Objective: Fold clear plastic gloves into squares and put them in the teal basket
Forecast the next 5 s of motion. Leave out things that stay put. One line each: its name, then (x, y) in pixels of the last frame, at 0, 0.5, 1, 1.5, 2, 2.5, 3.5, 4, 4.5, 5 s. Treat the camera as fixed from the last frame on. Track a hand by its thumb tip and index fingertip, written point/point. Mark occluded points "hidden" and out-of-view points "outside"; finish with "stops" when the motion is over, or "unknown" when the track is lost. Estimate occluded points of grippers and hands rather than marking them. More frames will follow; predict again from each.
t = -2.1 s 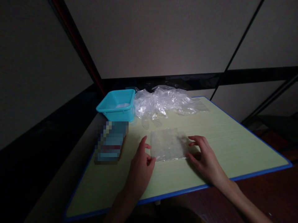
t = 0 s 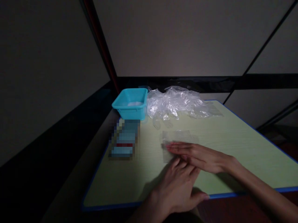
clear plastic glove: (179, 139) (179, 138) (178, 151) (181, 144) (180, 148) stops
left hand: (214, 200)/(204, 170) (213, 200)/(204, 169) (214, 199)/(206, 165) (203, 196)/(203, 164) (166, 172)/(172, 157) (166, 171)/(172, 157) (161, 168)/(167, 150) (163, 167)/(170, 155) (163, 168)/(170, 156) (164, 168)/(170, 157)
right hand: (183, 160)/(167, 150) (176, 159)/(162, 153) (168, 143)/(158, 135) (188, 142)/(177, 130) (207, 167)/(198, 164) (210, 169)/(201, 167) (208, 166)/(207, 170) (207, 165)/(200, 167) (206, 167)/(206, 173) (206, 167)/(199, 164)

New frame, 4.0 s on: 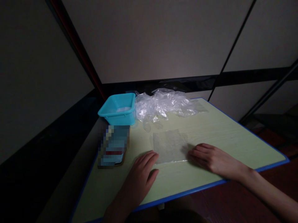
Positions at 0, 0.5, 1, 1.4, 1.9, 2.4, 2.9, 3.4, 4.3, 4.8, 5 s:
clear plastic glove: (170, 147) (170, 146) (170, 147) (170, 148) (174, 150) (183, 165) (174, 168) (168, 154) (170, 157) stops
left hand: (155, 169)/(160, 155) (155, 169)/(160, 157) (156, 169)/(161, 158) (156, 169)/(161, 158) (158, 167)/(162, 164) (155, 166)/(158, 166) (154, 151)/(151, 155) (161, 132)/(162, 131) (139, 158)/(144, 157) stops
right hand: (195, 159)/(190, 162) (195, 161)/(196, 167) (195, 162)/(188, 160) (196, 164)/(188, 162) (197, 161)/(190, 159) (208, 158)/(206, 161) (186, 145)/(188, 149) (185, 148)/(188, 151) (192, 154)/(165, 135) stops

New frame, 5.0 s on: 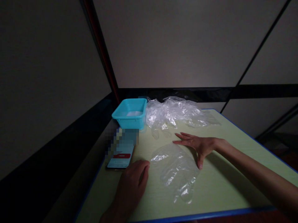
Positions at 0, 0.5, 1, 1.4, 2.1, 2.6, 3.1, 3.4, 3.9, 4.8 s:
clear plastic glove: (177, 169) (176, 168) (174, 162) (173, 162) (175, 160) (184, 160) (176, 160) stops
left hand: (147, 168)/(152, 167) (147, 168)/(152, 167) (147, 167)/(151, 166) (147, 167)/(152, 166) (166, 174)/(166, 157) (193, 170)/(182, 146) (172, 163)/(165, 143) (160, 160)/(160, 141) (153, 162)/(160, 144) (154, 165)/(161, 147)
right hand: (202, 169)/(174, 143) (201, 172)/(175, 142) (193, 182)/(182, 142) (189, 171)/(187, 137) (187, 179)/(181, 145) (186, 178)/(181, 145) (186, 178)/(181, 144) (189, 176)/(183, 144) (199, 178)/(197, 175) (203, 178)/(205, 184)

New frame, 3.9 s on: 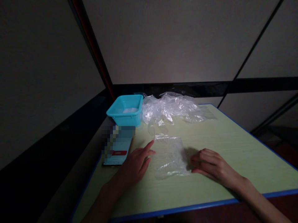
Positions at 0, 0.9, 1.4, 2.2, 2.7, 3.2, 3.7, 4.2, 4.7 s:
left hand: (149, 158)/(155, 141) (150, 161)/(156, 143) (150, 161)/(156, 144) (150, 161)/(157, 146) (150, 161)/(158, 146) (150, 161)/(157, 147) stops
right hand: (193, 172)/(192, 170) (198, 172)/(199, 178) (198, 174)/(198, 180) (197, 173)/(190, 171) (190, 161)/(183, 159) (191, 161)/(184, 158) (203, 182)/(194, 179) (195, 176)/(187, 172) (188, 163)/(182, 160)

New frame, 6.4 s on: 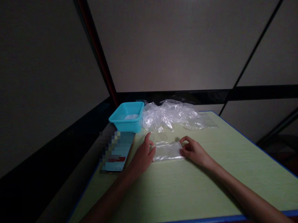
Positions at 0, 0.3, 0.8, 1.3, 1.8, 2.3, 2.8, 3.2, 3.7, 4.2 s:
clear plastic glove: (168, 151) (168, 150) (167, 150) (167, 149) (168, 150) (166, 146) (173, 150) (168, 149) (170, 151) (166, 157)
left hand: (154, 148)/(152, 135) (154, 150)/(152, 139) (151, 150)/(150, 141) (151, 151)/(152, 143) (155, 153)/(159, 149) (183, 161)/(179, 143) (182, 160)/(171, 143) (170, 159)/(162, 143) (164, 160)/(161, 141) (148, 149)/(154, 138)
right hand: (181, 151)/(181, 145) (182, 150)/(180, 143) (182, 149)/(180, 143) (183, 149)/(180, 143) (183, 150)/(177, 139) (177, 159)/(174, 143) (177, 159)/(174, 144) (176, 159)/(174, 144) (184, 142)/(179, 141) (179, 160)/(178, 161)

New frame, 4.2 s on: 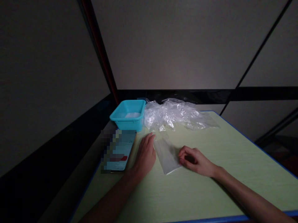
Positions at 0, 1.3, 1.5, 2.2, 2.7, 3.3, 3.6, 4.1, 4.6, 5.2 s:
clear plastic glove: (169, 156) (167, 155) (166, 156) (168, 152) (169, 147) (162, 146) (161, 147) (162, 147) (165, 149) (164, 149)
left hand: (150, 148)/(156, 136) (168, 164)/(166, 144) (160, 156)/(164, 146) (157, 166)/(166, 153) (162, 151)/(160, 158) (159, 150)/(158, 141) (159, 148)/(159, 139) (154, 147)/(154, 141) (169, 158)/(165, 143) (172, 163)/(164, 144)
right hand: (181, 159)/(181, 160) (175, 165)/(172, 163) (176, 164)/(172, 163) (178, 159)/(175, 162) (174, 151)/(179, 153) (167, 150)/(165, 140) (160, 162)/(161, 143) (160, 163)/(161, 142) (163, 163)/(162, 142) (164, 167)/(161, 143)

